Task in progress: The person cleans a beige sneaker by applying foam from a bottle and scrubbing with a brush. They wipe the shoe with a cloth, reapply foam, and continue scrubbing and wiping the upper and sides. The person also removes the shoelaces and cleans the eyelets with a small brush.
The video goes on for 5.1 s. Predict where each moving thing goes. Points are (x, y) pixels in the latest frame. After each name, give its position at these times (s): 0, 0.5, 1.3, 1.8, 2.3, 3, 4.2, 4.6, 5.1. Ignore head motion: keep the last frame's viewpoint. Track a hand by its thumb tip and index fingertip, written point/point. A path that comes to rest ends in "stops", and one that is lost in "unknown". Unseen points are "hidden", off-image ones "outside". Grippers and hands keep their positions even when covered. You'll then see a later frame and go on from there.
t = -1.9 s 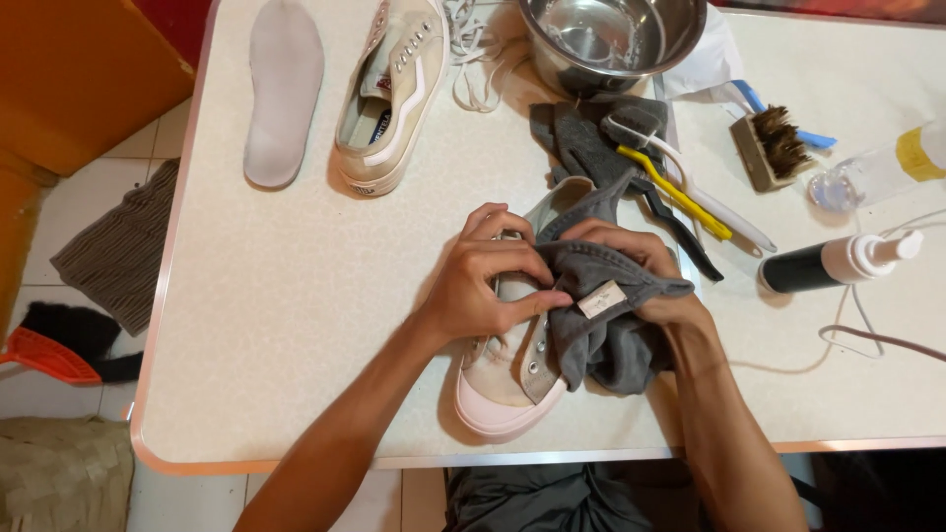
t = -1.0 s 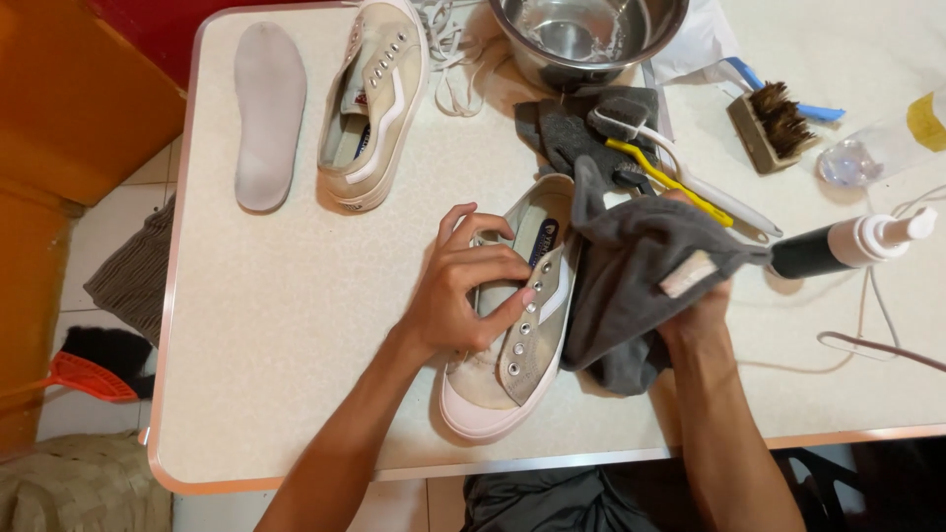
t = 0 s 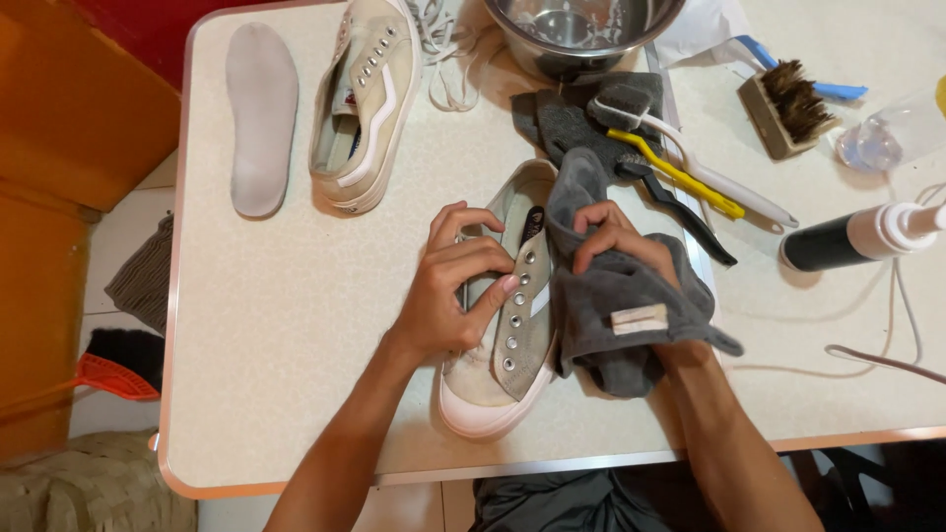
beige sneaker with white toe cap: (503, 300) (495, 299) (494, 291) (496, 278) stops
left hand: (519, 275)/(514, 281) (518, 274)/(512, 285) (517, 265)/(510, 281) (490, 247)/(487, 265) (490, 244)/(487, 262) (493, 241)/(490, 258) (510, 248)/(506, 263) stops
right hand: (582, 292)/(573, 267) (530, 303)/(553, 287) (529, 297)/(554, 274) (540, 306)/(539, 269) (556, 282)/(527, 258) (542, 273)/(518, 261) (538, 266)/(553, 253) (525, 280)/(531, 259) (527, 272)/(529, 270)

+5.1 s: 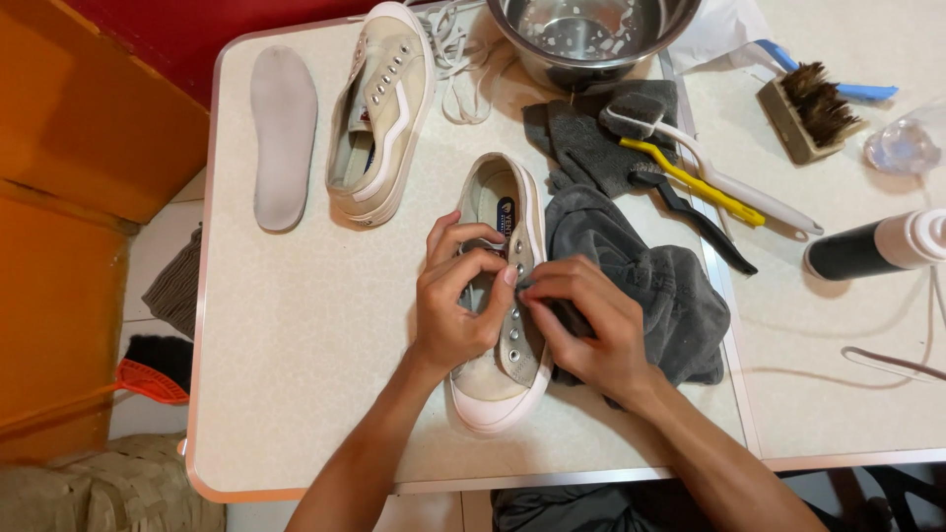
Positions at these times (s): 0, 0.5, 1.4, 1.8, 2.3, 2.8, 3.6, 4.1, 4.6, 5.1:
left hand: (512, 265)/(509, 280) (485, 254)/(488, 271) (490, 255)/(489, 273) (488, 253)/(488, 270) (485, 247)/(487, 269) (489, 248)/(489, 270) (495, 250)/(496, 269) (492, 250)/(497, 270) (492, 249)/(498, 267) (499, 254)/(502, 268)
right hand: (532, 289)/(534, 288) (547, 286)/(549, 280) (511, 322)/(507, 293) (519, 322)/(505, 289) (516, 322)/(499, 303) (511, 317)/(504, 321) (509, 325)/(504, 331) (520, 321)/(506, 319) (534, 301)/(524, 299) (520, 322)/(510, 328)

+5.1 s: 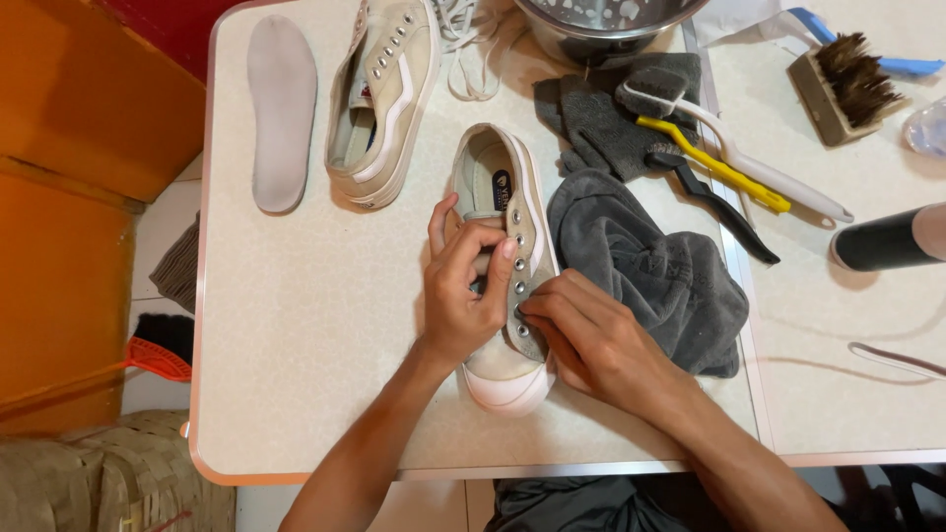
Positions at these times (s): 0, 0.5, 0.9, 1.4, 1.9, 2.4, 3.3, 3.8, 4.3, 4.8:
right hand: (529, 313)/(518, 319) (530, 303)/(528, 313) (537, 298)/(539, 311) (526, 320)/(536, 332) (529, 302)/(541, 319) (537, 321)/(526, 299) (536, 327)/(527, 290) (533, 348)/(511, 303) (535, 318)/(521, 299) (548, 324)/(539, 288)

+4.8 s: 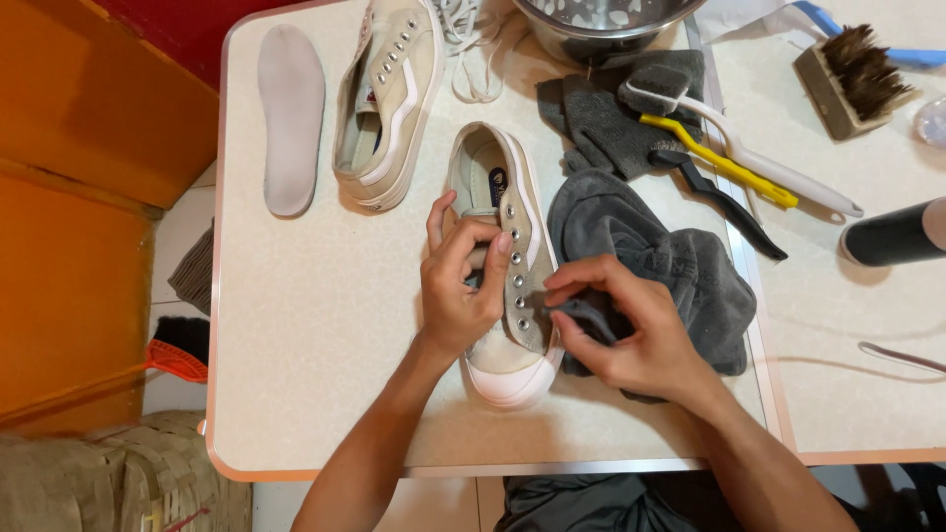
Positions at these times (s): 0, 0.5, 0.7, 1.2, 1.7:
left hand: (502, 233)/(507, 249) (491, 232)/(498, 253) (473, 226)/(484, 248) (488, 230)/(497, 254) (495, 236)/(501, 259)
right hand: (550, 322)/(540, 287) (589, 276)/(597, 240) (576, 271)/(587, 244) (563, 249)/(553, 242) (557, 257)/(552, 261)

